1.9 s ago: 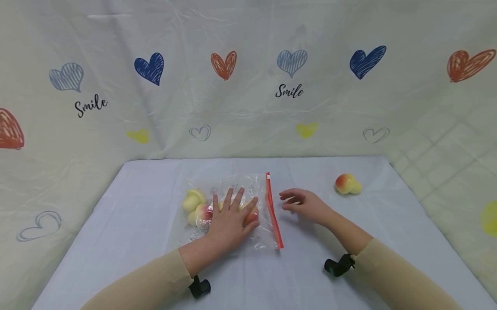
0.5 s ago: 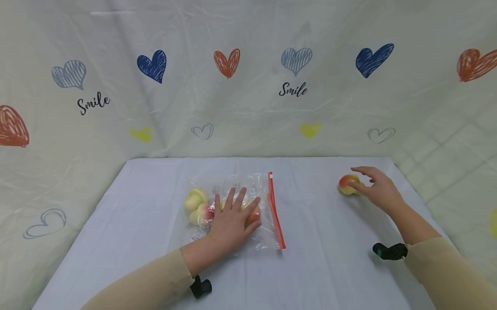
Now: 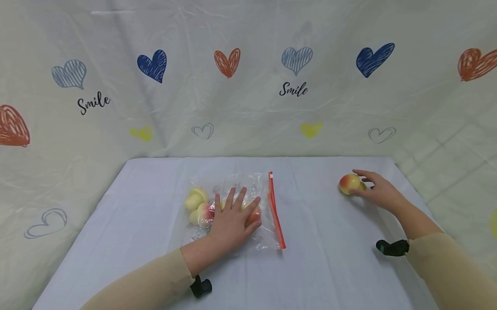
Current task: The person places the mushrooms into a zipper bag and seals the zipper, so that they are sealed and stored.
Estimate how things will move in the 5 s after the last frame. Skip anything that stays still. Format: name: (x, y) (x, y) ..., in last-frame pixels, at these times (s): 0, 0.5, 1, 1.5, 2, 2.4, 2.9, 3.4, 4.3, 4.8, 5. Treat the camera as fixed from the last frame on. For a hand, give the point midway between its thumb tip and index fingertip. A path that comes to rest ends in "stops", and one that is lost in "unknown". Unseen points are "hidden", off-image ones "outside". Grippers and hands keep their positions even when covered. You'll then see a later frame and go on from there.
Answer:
red and yellow toy mushroom: (352, 184) (351, 184) (340, 185) (310, 193) (285, 202) (277, 208) (274, 208) (275, 209) (273, 206) (270, 204) (268, 203)
right hand: (358, 181) (357, 182) (346, 184) (315, 193) (290, 202) (282, 208) (284, 207) (285, 210) (286, 208) (283, 206) (281, 206)

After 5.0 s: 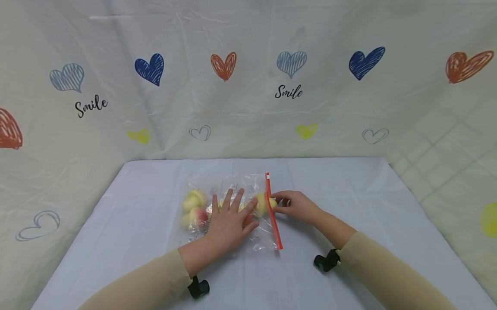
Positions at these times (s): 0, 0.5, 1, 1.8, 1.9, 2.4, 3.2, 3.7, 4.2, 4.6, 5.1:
red and yellow toy mushroom: (265, 203) (259, 201) (253, 199) (247, 201) stops
right hand: (278, 206) (275, 202) (270, 202) (276, 201) (277, 199) (275, 196) (273, 197) (270, 196) (267, 196) (267, 194) (268, 187)

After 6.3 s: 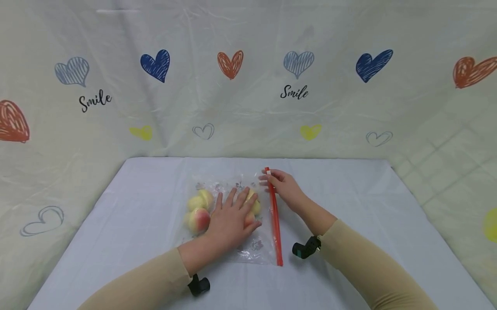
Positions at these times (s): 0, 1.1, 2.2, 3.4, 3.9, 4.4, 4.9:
left hand: (265, 208) (265, 171) (270, 171) (269, 169) (269, 168) (270, 166) (269, 163)
right hand: (270, 175) (271, 173) (270, 175) (272, 184) (273, 190) (277, 200) (279, 210)

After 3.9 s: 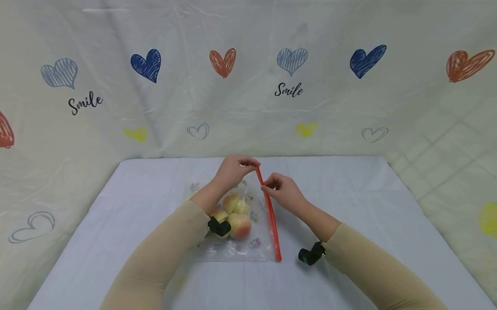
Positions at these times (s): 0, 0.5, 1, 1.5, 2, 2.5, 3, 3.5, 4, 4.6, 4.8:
left hand: (265, 167) (266, 165) (265, 162) (264, 161) (264, 160) (263, 159) (267, 162) (264, 159) (245, 164) (217, 198) (213, 212)
right hand: (270, 189) (273, 199) (276, 209) (278, 223) (281, 237) (283, 246) (285, 257) (291, 236) (288, 213) (267, 209) (255, 213)

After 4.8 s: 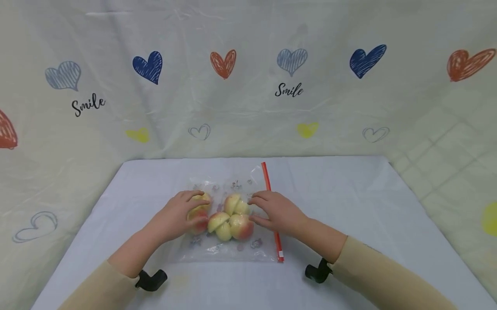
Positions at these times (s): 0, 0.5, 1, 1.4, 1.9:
right hand: (256, 213) (243, 216) (260, 203) (276, 190) (278, 193)

